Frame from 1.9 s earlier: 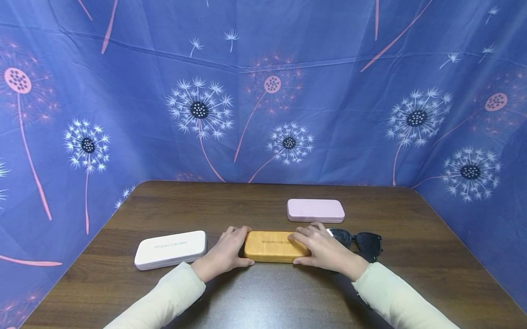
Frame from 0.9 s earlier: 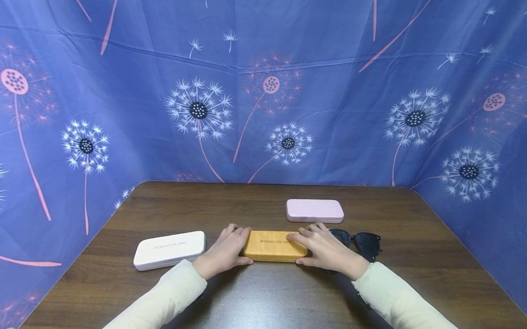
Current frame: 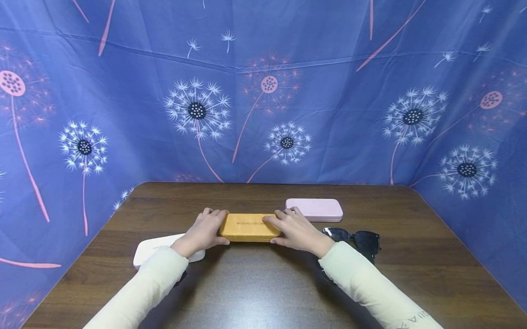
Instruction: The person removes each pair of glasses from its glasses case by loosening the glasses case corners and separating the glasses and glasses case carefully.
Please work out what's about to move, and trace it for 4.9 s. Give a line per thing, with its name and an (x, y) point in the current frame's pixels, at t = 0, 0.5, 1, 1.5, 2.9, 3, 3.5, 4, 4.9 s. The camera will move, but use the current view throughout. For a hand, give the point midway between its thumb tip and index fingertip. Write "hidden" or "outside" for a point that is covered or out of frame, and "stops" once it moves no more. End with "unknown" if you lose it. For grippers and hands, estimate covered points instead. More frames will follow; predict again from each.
orange glasses case: (249, 227) (236, 221) (229, 215) (226, 215) stops
left hand: (232, 230) (219, 223) (212, 216) (208, 217) (203, 216) (204, 215) (228, 210) (255, 212) (286, 213)
right hand: (272, 233) (256, 226) (249, 220) (244, 219) (250, 215) (253, 214) (275, 207) (301, 207) (335, 209)

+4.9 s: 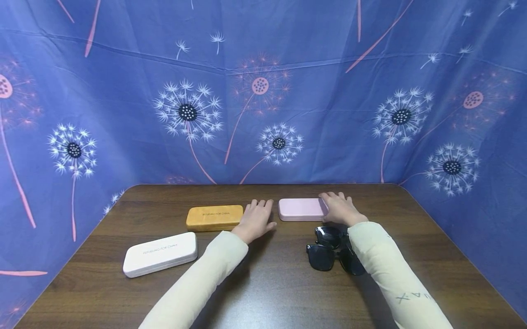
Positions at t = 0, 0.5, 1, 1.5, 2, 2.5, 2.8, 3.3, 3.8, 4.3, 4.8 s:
pink glasses case: (306, 209) (306, 209) (306, 209) (305, 209) (304, 210) (300, 208) (298, 209) (291, 212) (282, 223) (275, 234) (269, 244)
left hand: (279, 214) (285, 213) (289, 214) (289, 211) (288, 211) (284, 210) (281, 210) (273, 214) (264, 226) (254, 239) (248, 249)
right hand: (327, 209) (332, 210) (330, 210) (330, 211) (328, 211) (325, 210) (322, 211) (315, 214) (307, 224) (298, 236) (293, 247)

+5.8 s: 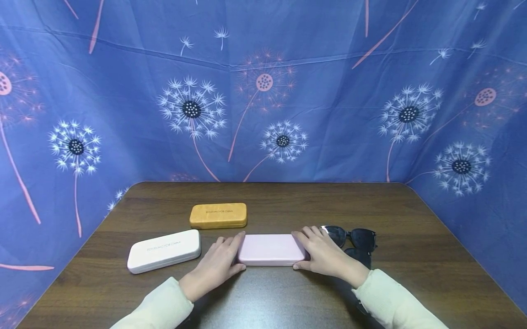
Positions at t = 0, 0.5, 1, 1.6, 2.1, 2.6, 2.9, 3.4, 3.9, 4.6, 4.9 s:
right hand: (298, 252) (297, 252) (297, 253) (297, 251) (296, 251) (296, 248) (296, 246) (296, 245) (296, 243) stops

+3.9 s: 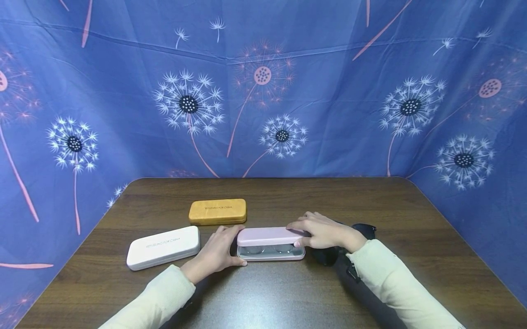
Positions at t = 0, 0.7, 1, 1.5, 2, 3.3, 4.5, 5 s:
right hand: (296, 239) (296, 237) (296, 236) (297, 229) (298, 221) (293, 217) (279, 247) (275, 247)

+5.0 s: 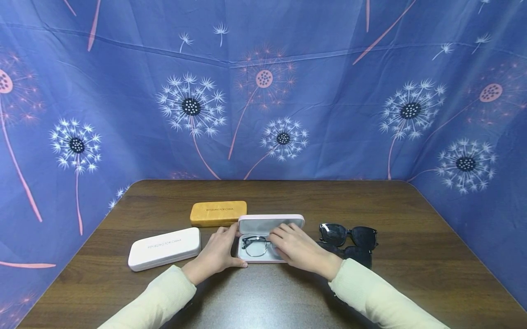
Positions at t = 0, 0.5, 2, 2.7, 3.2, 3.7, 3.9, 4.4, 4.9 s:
clear-lens eyeglasses: (268, 245) (268, 245) (267, 246) (269, 244) (272, 244) (275, 250) (277, 254) (278, 266) (282, 276)
right hand: (276, 248) (272, 246) (269, 242) (272, 241) (276, 241) (281, 248) (281, 253) (284, 264) (286, 276)

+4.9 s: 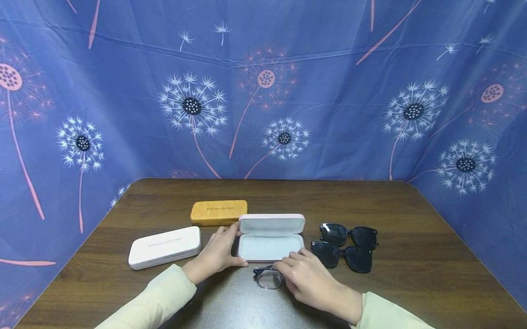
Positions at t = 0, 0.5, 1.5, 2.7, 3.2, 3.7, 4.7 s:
right hand: (285, 277) (284, 278) (285, 278) (298, 230) (299, 215) (298, 212) (297, 218)

